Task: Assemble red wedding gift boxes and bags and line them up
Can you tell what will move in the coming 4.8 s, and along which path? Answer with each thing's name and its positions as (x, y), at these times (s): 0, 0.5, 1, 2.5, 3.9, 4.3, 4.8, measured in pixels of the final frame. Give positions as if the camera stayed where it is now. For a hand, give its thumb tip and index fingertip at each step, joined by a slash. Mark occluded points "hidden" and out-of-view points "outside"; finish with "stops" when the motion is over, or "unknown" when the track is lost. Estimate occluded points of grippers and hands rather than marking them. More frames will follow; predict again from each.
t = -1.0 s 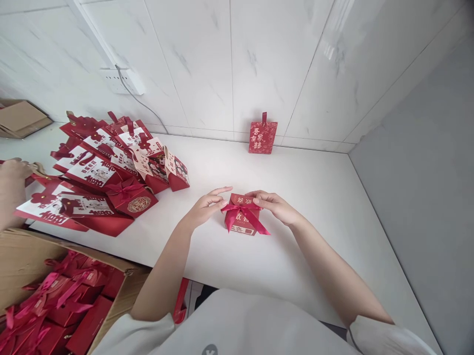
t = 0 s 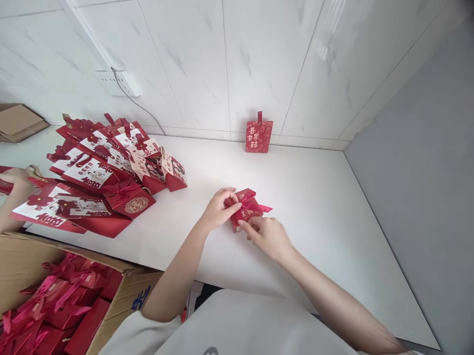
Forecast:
red gift box with ribbon bow: (245, 210) (247, 211) (242, 211) (245, 217) (253, 225) stops
left hand: (240, 203)/(238, 204) (242, 207)/(240, 207) (228, 198)/(227, 195) (235, 207)/(226, 214) (254, 216)/(252, 217) (252, 220)/(252, 222) (242, 213)/(244, 207)
right hand: (242, 222)/(249, 237) (241, 230)/(251, 240) (254, 216)/(251, 222) (255, 208)/(262, 210) (262, 218)/(263, 220) (257, 211)/(265, 217) (268, 203)/(262, 203)

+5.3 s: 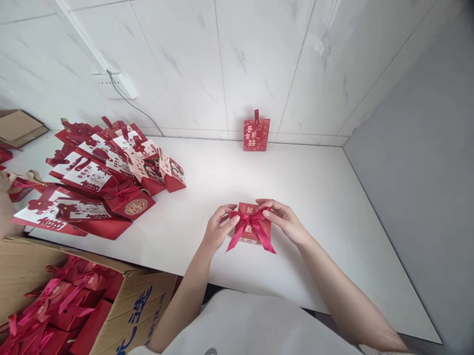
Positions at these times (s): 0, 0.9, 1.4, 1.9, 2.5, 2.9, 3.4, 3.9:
red gift box with ribbon bow: (253, 223) (248, 221) (237, 178) (241, 176) (243, 179) (235, 176) (230, 176) (224, 180)
left hand: (239, 215)/(238, 217) (247, 239)/(243, 200) (219, 176)/(232, 171) (223, 182)/(224, 167) (234, 188)/(224, 169) (230, 183)/(221, 165) (217, 178)/(223, 171) (219, 178)/(212, 167)
right hand: (264, 211)/(260, 214) (269, 213)/(261, 202) unknown

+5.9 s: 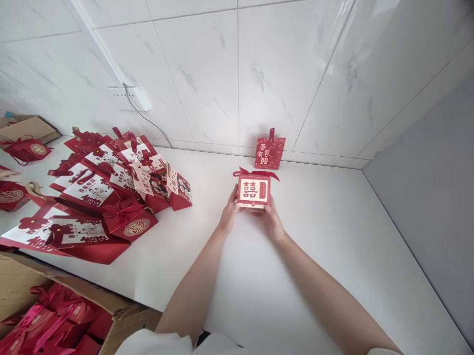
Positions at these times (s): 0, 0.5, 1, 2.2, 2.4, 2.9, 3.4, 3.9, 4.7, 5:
red gift box with ribbon bow: (253, 190) (253, 189) (247, 186) (250, 190) (247, 191) (239, 193) (226, 195) (231, 198) (234, 194) (232, 193)
left hand: (239, 202)/(237, 186) (238, 203)/(242, 190) (237, 199)/(239, 192) (245, 204)/(246, 192) unknown
right hand: (266, 205)/(263, 188) (266, 203)/(265, 185) (261, 200)/(260, 188) (250, 215)/(264, 199) (244, 224)/(267, 202) (258, 212)/(272, 190) (259, 208)/(272, 190) (254, 209)/(263, 191) (252, 210)/(250, 200) (251, 211)/(247, 208)

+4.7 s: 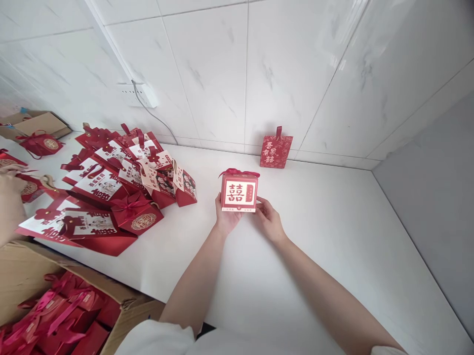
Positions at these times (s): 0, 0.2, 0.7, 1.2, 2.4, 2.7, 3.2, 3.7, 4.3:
red gift box with ribbon bow: (239, 191) (237, 190) (220, 207) (259, 208) (270, 227) (269, 226) (269, 227) (267, 228) (272, 230)
left hand: (223, 191)/(240, 189) (225, 192)/(239, 190) (221, 192)/(242, 193) (261, 233)/(245, 196) (265, 220)/(266, 218) (263, 222)/(265, 220) (257, 212)/(256, 209) (257, 223)/(254, 219) (262, 220)/(253, 226)
right hand: (256, 208)/(254, 198) (255, 209)/(251, 205) (256, 208)/(251, 208) (284, 197)/(270, 191) (288, 223)/(291, 233) (291, 223)/(293, 234) (303, 213)/(295, 223) (281, 205)/(272, 204) (273, 219)/(267, 216)

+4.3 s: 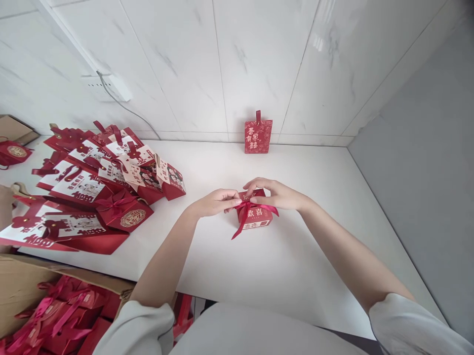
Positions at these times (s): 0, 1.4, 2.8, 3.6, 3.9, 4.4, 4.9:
left hand: (243, 202)/(237, 209) (252, 205)/(253, 203) (247, 194)/(236, 205) (244, 197)/(232, 206) (239, 195)/(233, 204) (253, 204)/(255, 203) (251, 209)/(255, 207)
right hand: (253, 200)/(249, 199) (271, 206)/(275, 213) (263, 205)/(276, 209) (269, 207)/(282, 212) (270, 202)/(280, 213) (273, 220)/(278, 226) (274, 223)/(275, 231)

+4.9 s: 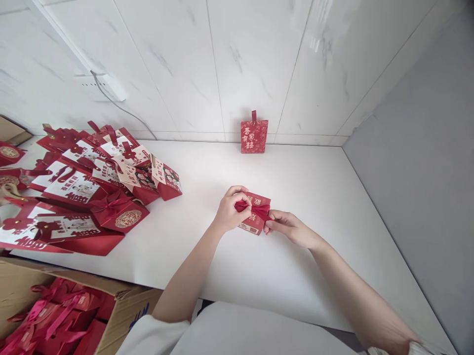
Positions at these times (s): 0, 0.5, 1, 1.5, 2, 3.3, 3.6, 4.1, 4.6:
red gift box with ribbon bow: (253, 213) (250, 213) (250, 211) (251, 212) (232, 184) (240, 189) (237, 192) (231, 187) (234, 188)
left hand: (247, 209)/(251, 207) (236, 191)/(231, 201) (238, 198)/(229, 210) (239, 232)/(234, 195) (220, 193)/(223, 184) (220, 202)/(229, 189) (217, 197)/(233, 195) (213, 195)/(237, 196) (235, 213)/(214, 183)
right hand: (268, 222)/(270, 231) (272, 202)/(281, 217) (264, 200)/(276, 211) (276, 218)/(272, 210) (253, 201)/(247, 185) (258, 189)/(250, 192) (258, 189)/(249, 190) (260, 188)/(248, 185) (260, 191)/(246, 182)

